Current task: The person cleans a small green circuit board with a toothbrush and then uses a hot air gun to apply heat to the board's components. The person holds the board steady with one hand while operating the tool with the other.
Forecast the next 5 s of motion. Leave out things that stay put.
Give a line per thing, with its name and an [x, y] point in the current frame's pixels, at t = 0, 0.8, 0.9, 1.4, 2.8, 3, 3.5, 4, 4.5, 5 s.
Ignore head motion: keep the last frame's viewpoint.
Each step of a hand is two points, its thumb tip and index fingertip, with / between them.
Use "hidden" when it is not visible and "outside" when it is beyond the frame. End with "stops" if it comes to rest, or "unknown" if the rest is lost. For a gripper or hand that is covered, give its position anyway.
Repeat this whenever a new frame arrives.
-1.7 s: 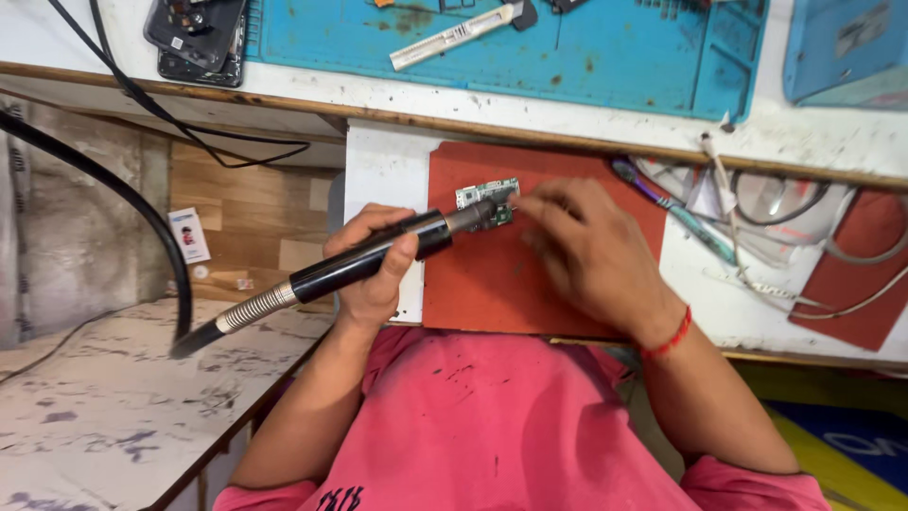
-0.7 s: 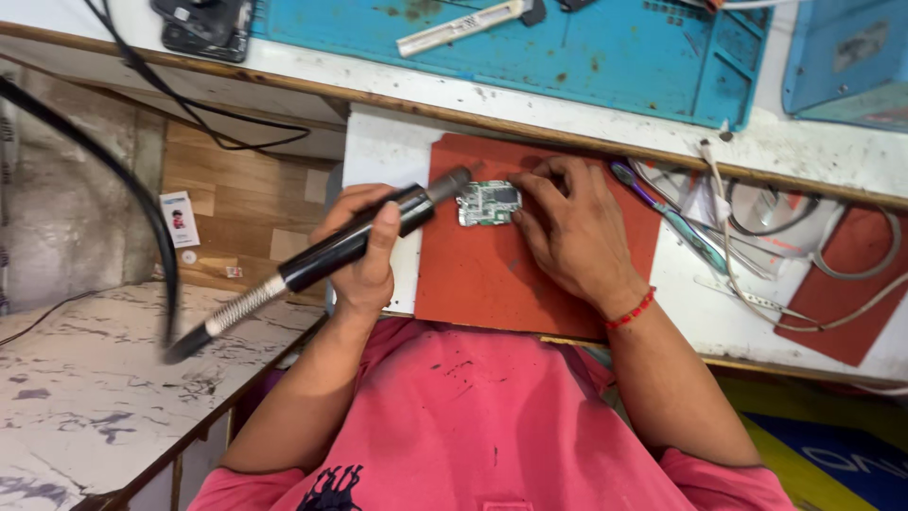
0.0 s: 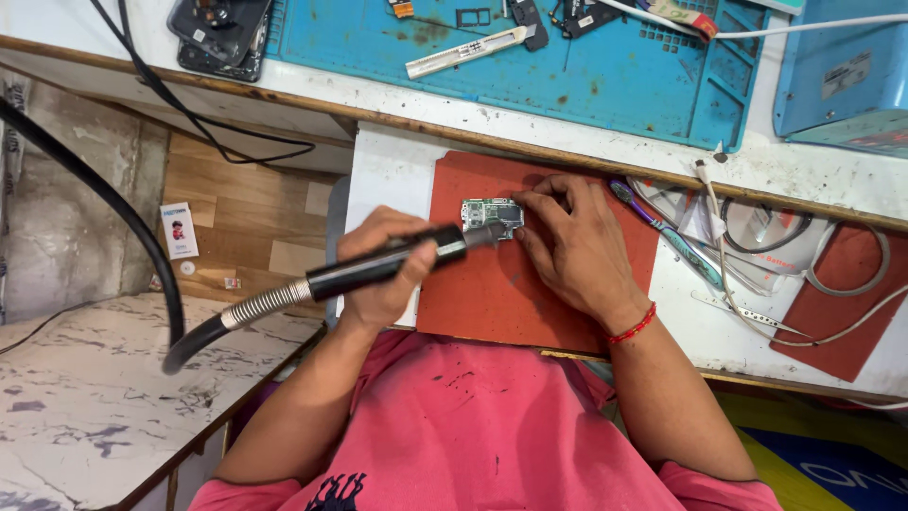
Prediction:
black hot air gun: [383, 264] [378, 260] [381, 267] [372, 268] [371, 253] [372, 253] [381, 268] [382, 267] [367, 255] [368, 252]
left hand: [431, 243]/[421, 227] [431, 249]/[425, 231] [426, 245]/[422, 231] [409, 239]/[405, 223] [421, 240]/[413, 221] [419, 237]/[414, 219] [431, 252]/[425, 230] [426, 246]/[422, 224] [408, 236]/[409, 218] [407, 229]/[407, 215]

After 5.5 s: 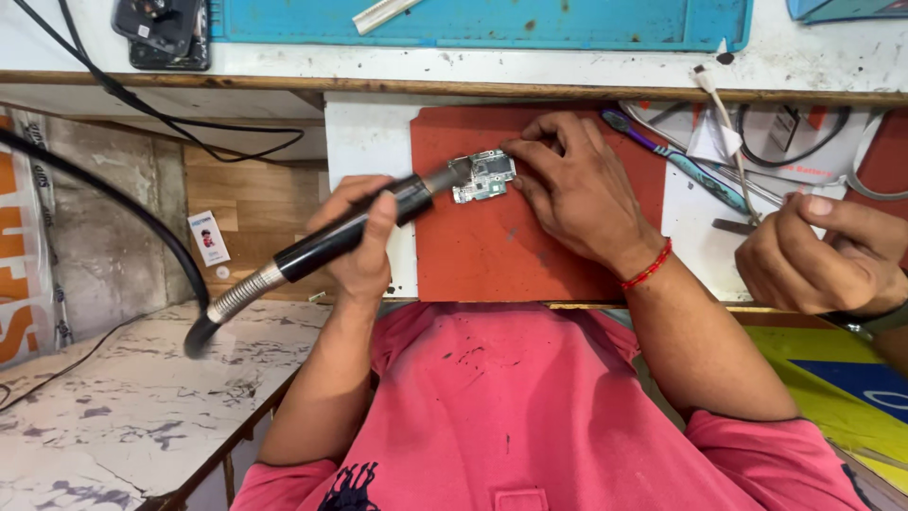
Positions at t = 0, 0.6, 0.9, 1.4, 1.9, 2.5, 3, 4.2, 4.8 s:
black hot air gun: [353, 230] [370, 240] [356, 226] [365, 230] [374, 239] [365, 227] [375, 240] [362, 237] [377, 240]
left hand: [397, 208]/[393, 190] [405, 206]/[398, 192] [396, 202]/[393, 188] [413, 210]/[406, 193] [417, 212]/[407, 190] [413, 209]/[404, 186] [415, 214]/[409, 194] [396, 203]/[389, 185] [414, 212]/[406, 192]

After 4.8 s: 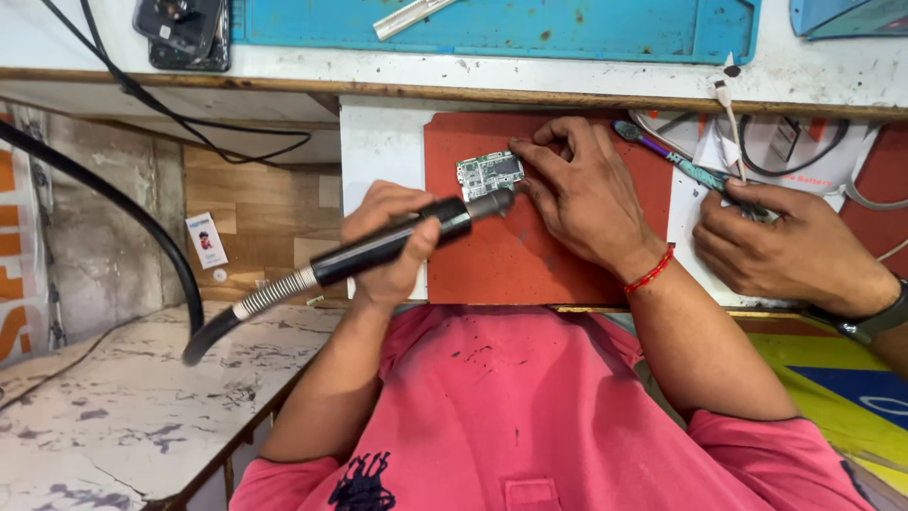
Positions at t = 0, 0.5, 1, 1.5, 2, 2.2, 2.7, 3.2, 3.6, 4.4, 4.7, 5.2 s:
black hot air gun: [389, 243] [389, 247] [386, 241] [376, 225] [376, 225] [372, 226] [368, 226] [388, 237] [380, 235] [381, 235] [376, 230] [384, 238]
left hand: [427, 217]/[418, 196] [428, 214]/[421, 198] [422, 209]/[413, 194] [418, 201]/[406, 184] [423, 206]/[410, 188] [416, 206]/[410, 189] [414, 204]/[403, 185] [427, 213]/[412, 192] stops

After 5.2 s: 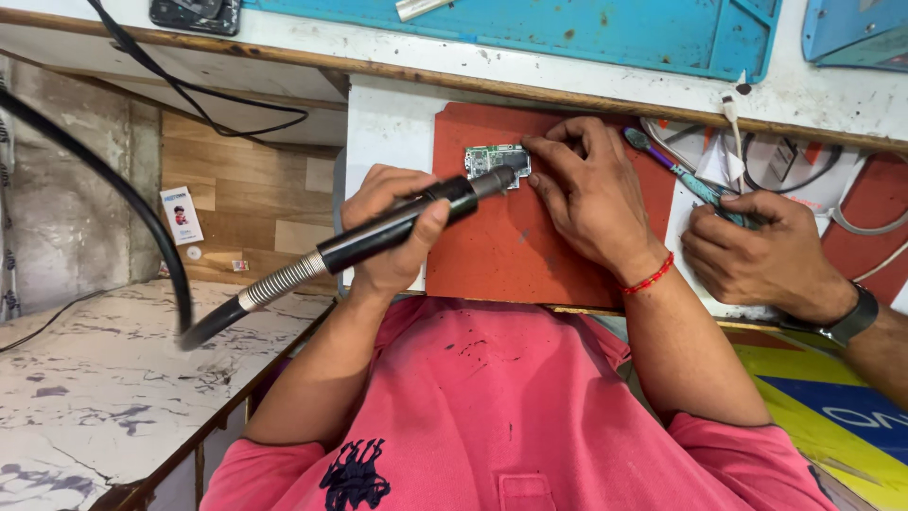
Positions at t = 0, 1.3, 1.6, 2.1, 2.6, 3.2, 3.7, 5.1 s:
black hot air gun: [397, 226] [378, 215] [398, 225] [400, 232] [396, 227] [387, 218] [397, 230] [398, 226]

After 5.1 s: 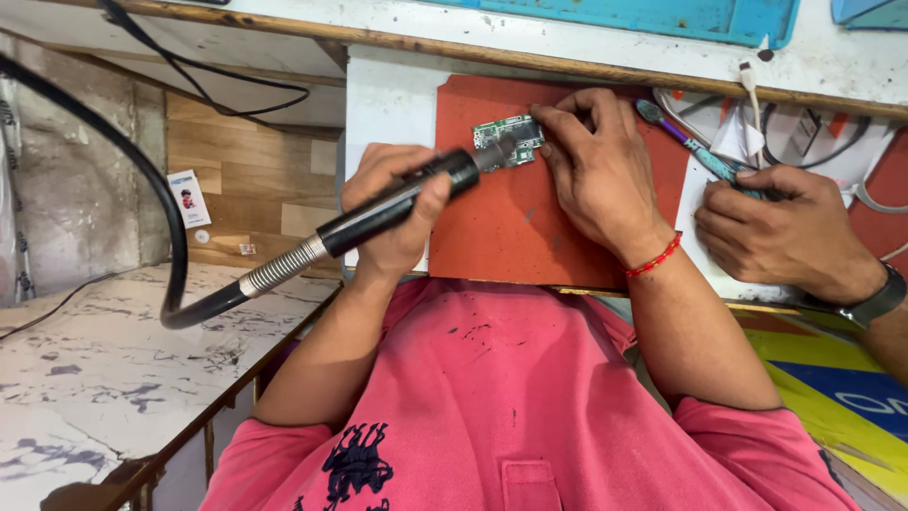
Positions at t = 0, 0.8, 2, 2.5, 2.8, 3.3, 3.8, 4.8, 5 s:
black hot air gun: [397, 204] [390, 191] [385, 189] [379, 186] [390, 200] [379, 198] [388, 206] [378, 193] [379, 193]
left hand: [442, 176]/[427, 152] [444, 176]/[432, 156] [436, 173]/[424, 152] [431, 169]/[419, 147] [441, 178]/[428, 156] [426, 178]/[418, 162] [433, 181]/[423, 163] [429, 171]/[418, 155] [425, 167]/[412, 151]

